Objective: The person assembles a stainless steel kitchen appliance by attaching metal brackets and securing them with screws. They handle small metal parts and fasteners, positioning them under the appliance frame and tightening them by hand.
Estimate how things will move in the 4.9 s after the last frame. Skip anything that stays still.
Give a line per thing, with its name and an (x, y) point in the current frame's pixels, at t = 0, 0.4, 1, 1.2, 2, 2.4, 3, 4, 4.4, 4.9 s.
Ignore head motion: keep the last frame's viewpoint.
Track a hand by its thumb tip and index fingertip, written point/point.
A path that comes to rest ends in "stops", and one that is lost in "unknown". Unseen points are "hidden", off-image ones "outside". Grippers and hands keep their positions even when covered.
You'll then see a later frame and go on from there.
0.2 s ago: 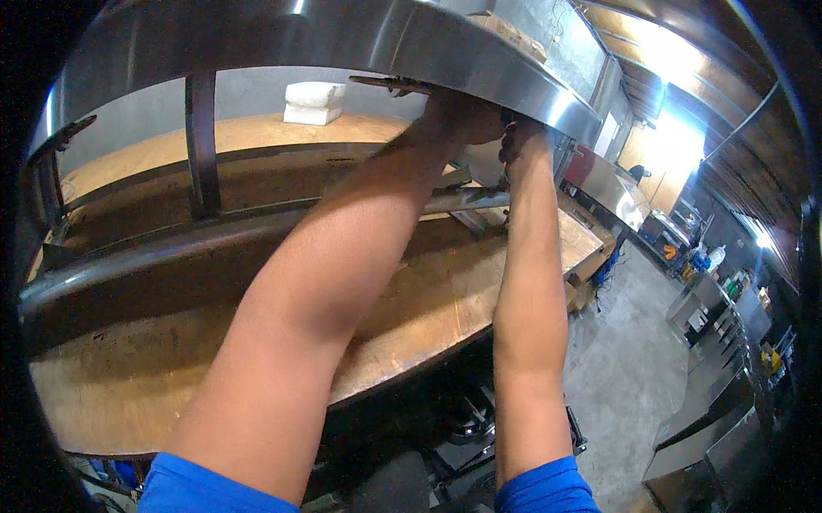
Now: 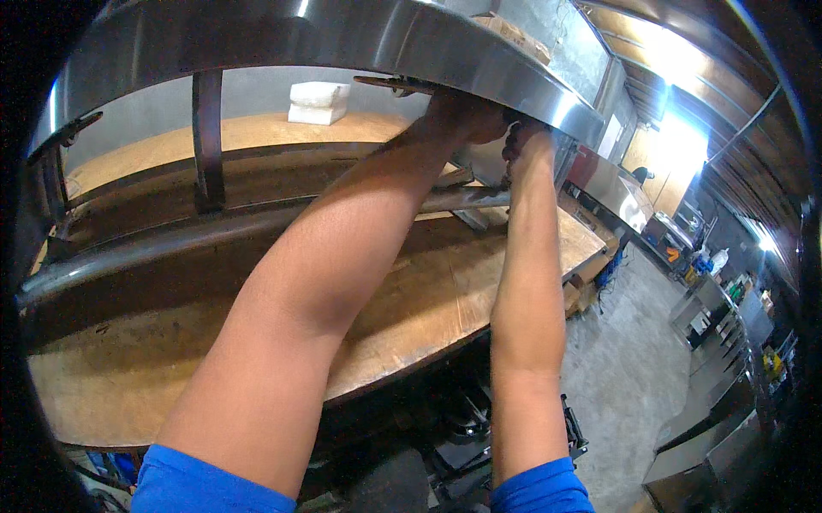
bent copper tube: (509, 119) (503, 118) (470, 100) (465, 100) (484, 103) (510, 115) (524, 131) (530, 134) stops
left hand: (515, 106)/(509, 78) (499, 113)/(496, 87) (402, 82)/(397, 63) (414, 83)/(408, 62) (445, 77)/(437, 55) (490, 117)/(484, 96) unknown
right hand: (537, 108)/(523, 107) (520, 111)/(516, 119) (515, 101)/(513, 111) (519, 100)/(517, 110) (520, 109)/(515, 117) (511, 166)/(508, 160) (515, 163)/(514, 161) (518, 168)/(527, 163) (526, 172)/(527, 157) (523, 174)/(518, 161)

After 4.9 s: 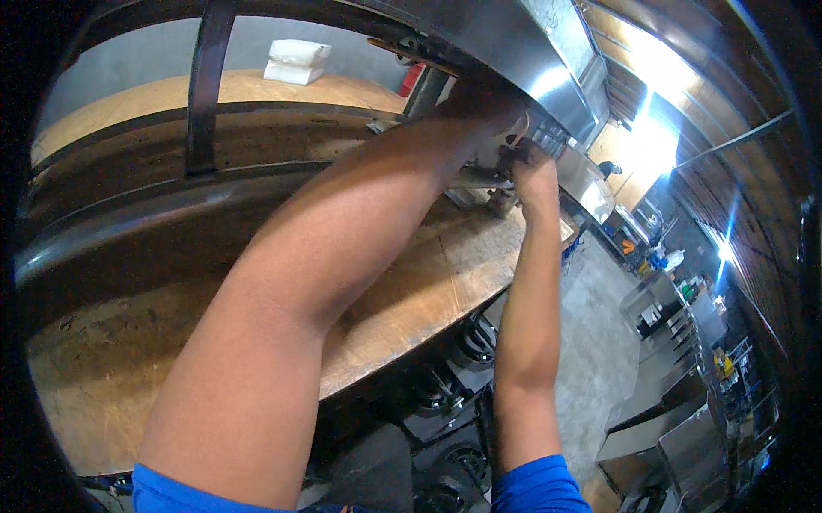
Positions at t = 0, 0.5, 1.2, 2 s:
right hand: (513, 159)/(509, 145) (511, 153)/(509, 144) (509, 159)/(511, 151) (496, 147)/(498, 139)

